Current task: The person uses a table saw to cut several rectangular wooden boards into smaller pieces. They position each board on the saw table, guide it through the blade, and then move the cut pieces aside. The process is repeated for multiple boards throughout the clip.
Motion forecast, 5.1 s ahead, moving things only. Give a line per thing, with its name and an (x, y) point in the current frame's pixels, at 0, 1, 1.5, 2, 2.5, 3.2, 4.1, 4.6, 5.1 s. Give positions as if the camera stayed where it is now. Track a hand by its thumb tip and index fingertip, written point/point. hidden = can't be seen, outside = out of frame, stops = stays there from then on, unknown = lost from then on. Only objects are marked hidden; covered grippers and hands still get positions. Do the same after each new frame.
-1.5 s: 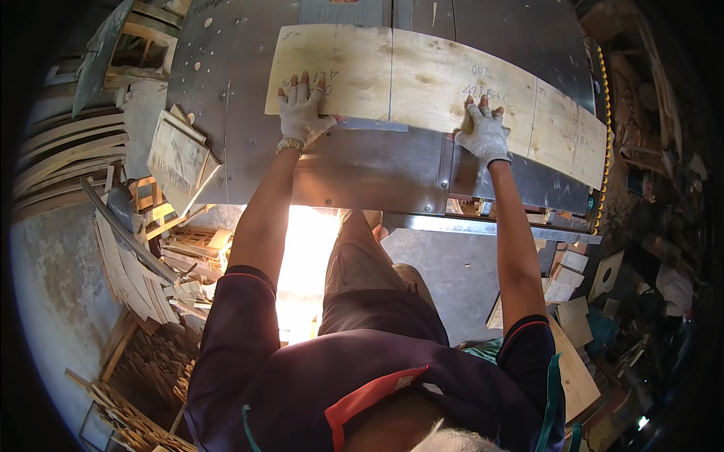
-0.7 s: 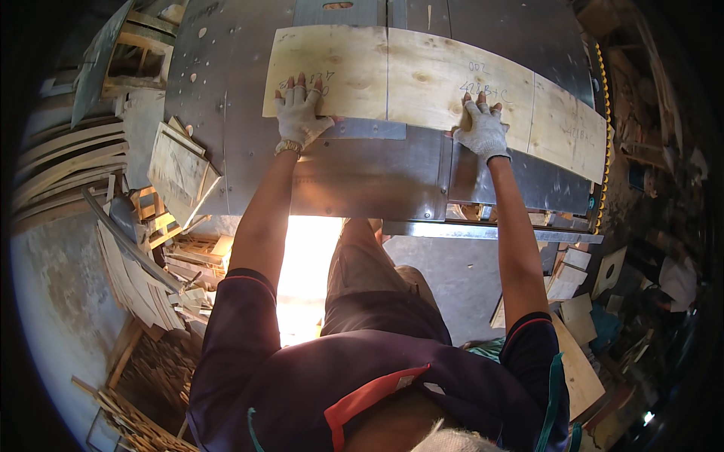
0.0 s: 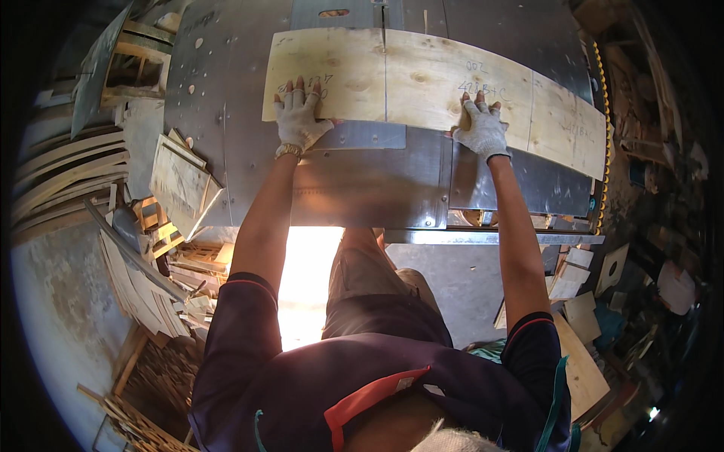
long plywood board: (466, 87) (465, 78) (465, 71) (466, 66) (467, 63) (468, 59) (471, 51) (473, 48) (473, 45)
left hand: (336, 121)/(316, 83) (337, 112)/(318, 74) (334, 107)/(318, 68) (337, 100)/(319, 62) (338, 94)/(318, 56) (336, 87)/(318, 52) (336, 76)/(318, 45) (337, 73)/(318, 36) (336, 70)/(317, 34)

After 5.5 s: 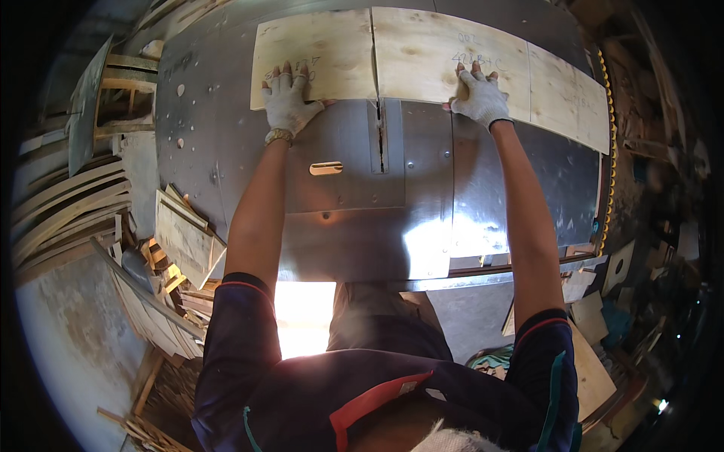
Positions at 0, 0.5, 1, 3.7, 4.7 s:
long plywood board: (475, 66) (478, 62) (493, 76) (403, 198) (386, 150)
small square plywood piece: (313, 56) (248, 79) (251, 88) (189, 224) (189, 224)
left hand: (328, 102)/(303, 64) (252, 124)/(235, 94) (210, 121)/(218, 117) (349, 243)/(329, 211) (348, 203)/(318, 173)
right hand: (448, 108)/(460, 67) (476, 76)/(488, 60) (472, 33)/(485, 26) (450, 250)/(463, 216) (437, 197)/(443, 159)

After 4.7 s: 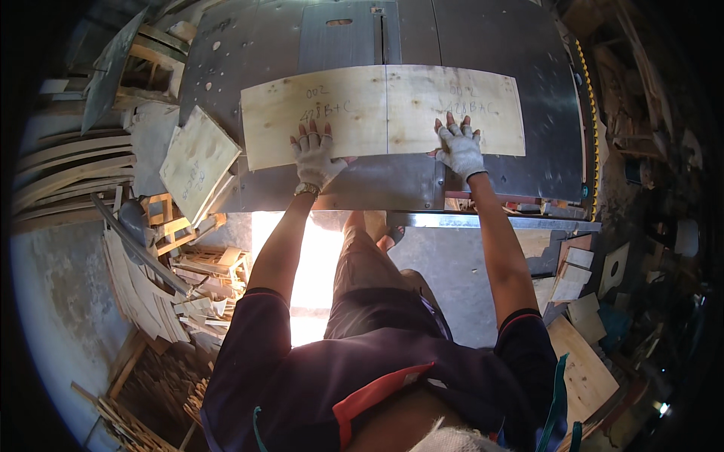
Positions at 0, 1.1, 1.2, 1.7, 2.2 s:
right hand: (432, 156)/(437, 123) (435, 147)/(437, 111) stops

